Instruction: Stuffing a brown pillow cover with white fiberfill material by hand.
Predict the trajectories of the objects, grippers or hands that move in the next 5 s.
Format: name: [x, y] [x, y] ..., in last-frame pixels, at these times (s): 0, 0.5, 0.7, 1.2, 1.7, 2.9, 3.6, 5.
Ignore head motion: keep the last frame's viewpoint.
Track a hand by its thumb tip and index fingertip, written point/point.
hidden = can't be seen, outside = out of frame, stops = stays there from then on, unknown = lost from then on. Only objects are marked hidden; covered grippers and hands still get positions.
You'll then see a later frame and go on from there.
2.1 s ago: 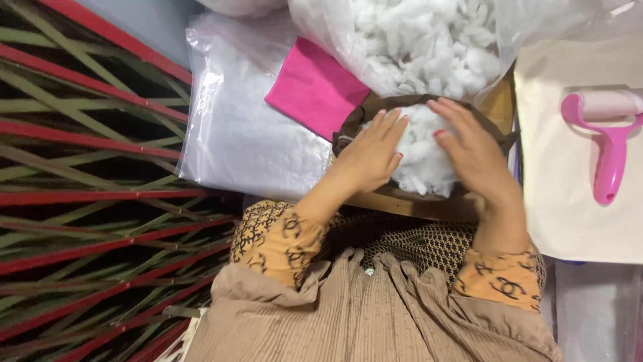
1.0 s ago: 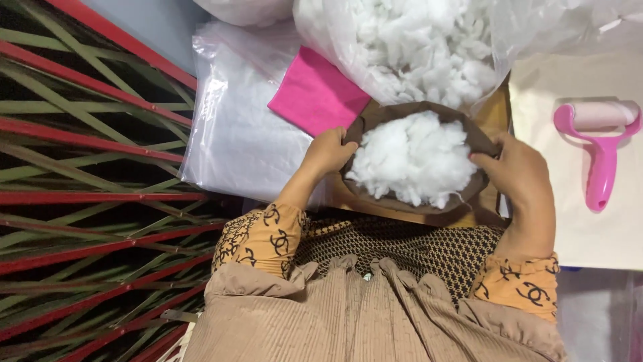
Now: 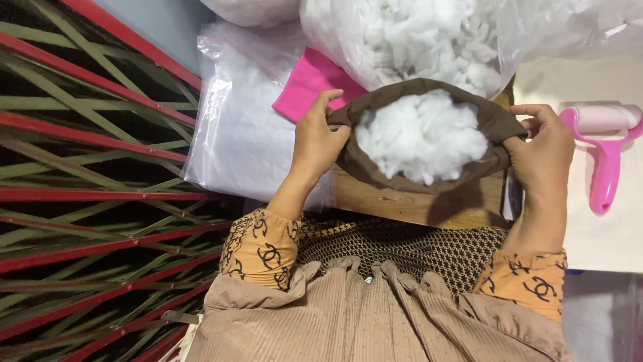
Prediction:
brown pillow cover: [424, 136] [411, 151] [409, 152] [407, 152] [432, 157] [423, 146] [427, 147] [461, 127]
left hand: [341, 129]/[343, 94] [339, 128]/[342, 121] [352, 130]/[329, 99] [359, 180]/[369, 181] [368, 134]/[359, 127] [394, 136]/[401, 124] [358, 94]/[352, 82] [331, 112]/[333, 87]
right hand: [508, 137]/[511, 112] [482, 176]/[475, 143] [475, 149]/[468, 127] [461, 104]/[458, 106] [520, 116]/[518, 127] [469, 156]/[469, 118] [505, 134]/[497, 111] [606, 139]/[606, 99]

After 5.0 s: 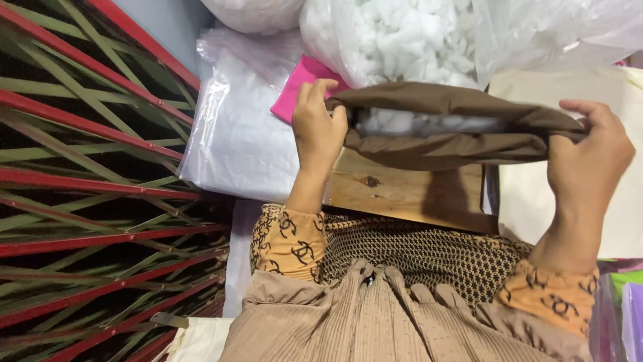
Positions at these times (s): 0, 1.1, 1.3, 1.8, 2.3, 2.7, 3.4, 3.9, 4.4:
brown pillow cover: [447, 126] [430, 123] [432, 127] [421, 148] [429, 109] [415, 155] [419, 155] [416, 156] [414, 153]
left hand: [332, 110]/[335, 87] [329, 89]/[308, 67] [295, 114]/[302, 84] [315, 110]/[311, 94] [310, 148]/[321, 131] [324, 172]/[319, 168] [370, 163]/[370, 145] [386, 176]/[383, 158] [406, 145]/[404, 140]
right hand: [565, 137]/[564, 104] [550, 131]/[570, 87] [585, 141]/[583, 101] [594, 114]/[589, 97] unknown

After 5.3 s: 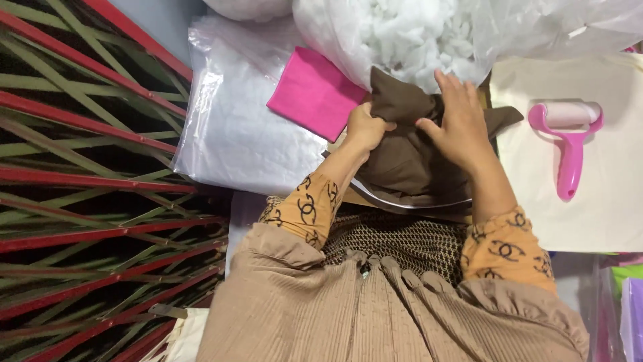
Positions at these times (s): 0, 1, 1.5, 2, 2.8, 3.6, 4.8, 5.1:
left hand: [398, 128]/[385, 109] [402, 108]/[394, 108] [401, 109]/[398, 97] [387, 148]/[382, 119] [394, 138]/[394, 117] [399, 123]/[418, 97] [388, 169]/[383, 137] [391, 151]/[384, 121]
right hand: [420, 126]/[436, 79] [433, 106]/[423, 100] [419, 102]/[416, 87] [397, 156]/[403, 129] [414, 143]/[419, 119] [442, 108]/[466, 90] [403, 160]/[408, 141] [409, 143]/[422, 119]

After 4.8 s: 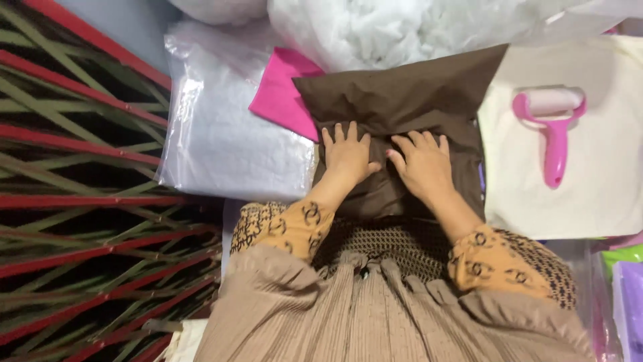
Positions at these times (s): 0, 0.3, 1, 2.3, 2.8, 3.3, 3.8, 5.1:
brown pillow cover: [397, 136] [398, 147] [398, 137] [405, 117] [430, 115] [422, 100] [396, 124] [393, 109]
left hand: [376, 165]/[369, 133] [377, 147]/[368, 117] [391, 189]/[384, 174] [300, 125]/[302, 108] [243, 95]/[240, 59] [253, 113]/[259, 98] [302, 132]/[325, 132] [309, 154]/[309, 137]
right hand: [390, 155]/[394, 135] [394, 137]/[406, 112] [408, 196]/[410, 181] [542, 142]/[553, 97] outside [615, 133]/[620, 82] [520, 144]/[494, 123] [472, 151]/[485, 125]

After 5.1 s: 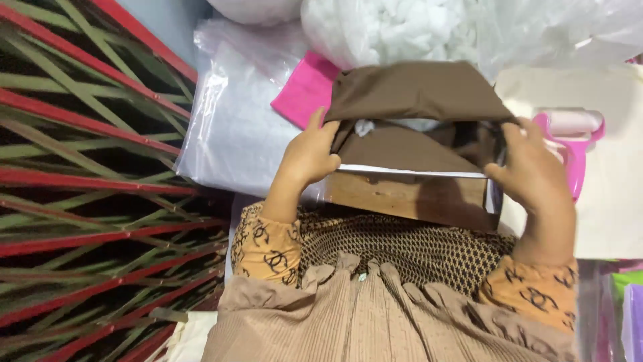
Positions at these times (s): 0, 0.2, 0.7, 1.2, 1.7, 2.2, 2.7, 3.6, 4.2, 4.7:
brown pillow cover: [417, 121] [423, 122] [433, 109] [461, 125] [421, 155] [450, 99] [451, 129] [384, 164] [408, 159] [396, 158]
left hand: [331, 159]/[332, 142] [329, 143]/[340, 118] [316, 99]/[312, 55] [332, 139]/[335, 84] [340, 165]/[344, 121] [355, 117]/[319, 77] [348, 146]/[342, 90] [335, 190]/[345, 142] [353, 175]/[349, 150] [380, 192]/[376, 140]
right hand: [491, 167]/[505, 143] [503, 148]/[517, 114] [555, 132]/[579, 86] [582, 156]/[596, 123] [470, 185]/[496, 143] [559, 152]/[581, 120] [564, 161]/[587, 113] [430, 189]/[442, 162] [478, 172]/[472, 148] [403, 188]/[417, 139]

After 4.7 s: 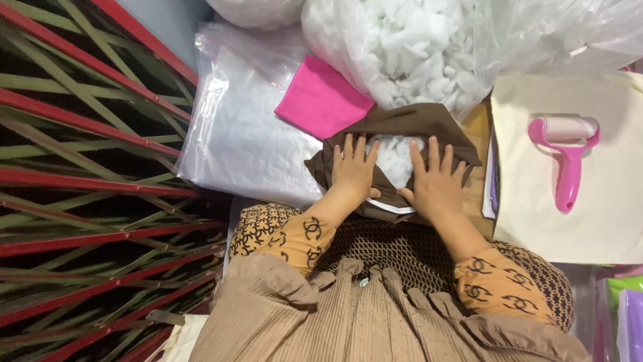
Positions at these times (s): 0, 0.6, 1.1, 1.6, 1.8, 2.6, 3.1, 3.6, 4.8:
brown pillow cover: [394, 161] [400, 160] [421, 159] [409, 172] [404, 170] [402, 153] [401, 155] [396, 156] [396, 156]
left hand: [378, 195]/[374, 144] [356, 134]/[352, 118] [360, 125]/[366, 122] [346, 129]/[346, 129] [352, 140]/[354, 121] [409, 180]/[396, 112] [400, 170]/[400, 128] [407, 86]/[397, 38] [411, 121]/[417, 113]
right hand: [400, 191]/[415, 143] [455, 150]/[452, 123] [500, 125]/[497, 116] [488, 143]/[480, 141] [475, 146]/[476, 131] [419, 176]/[431, 123] [412, 159]/[420, 122] [429, 93]/[444, 51] [454, 115]/[455, 90]

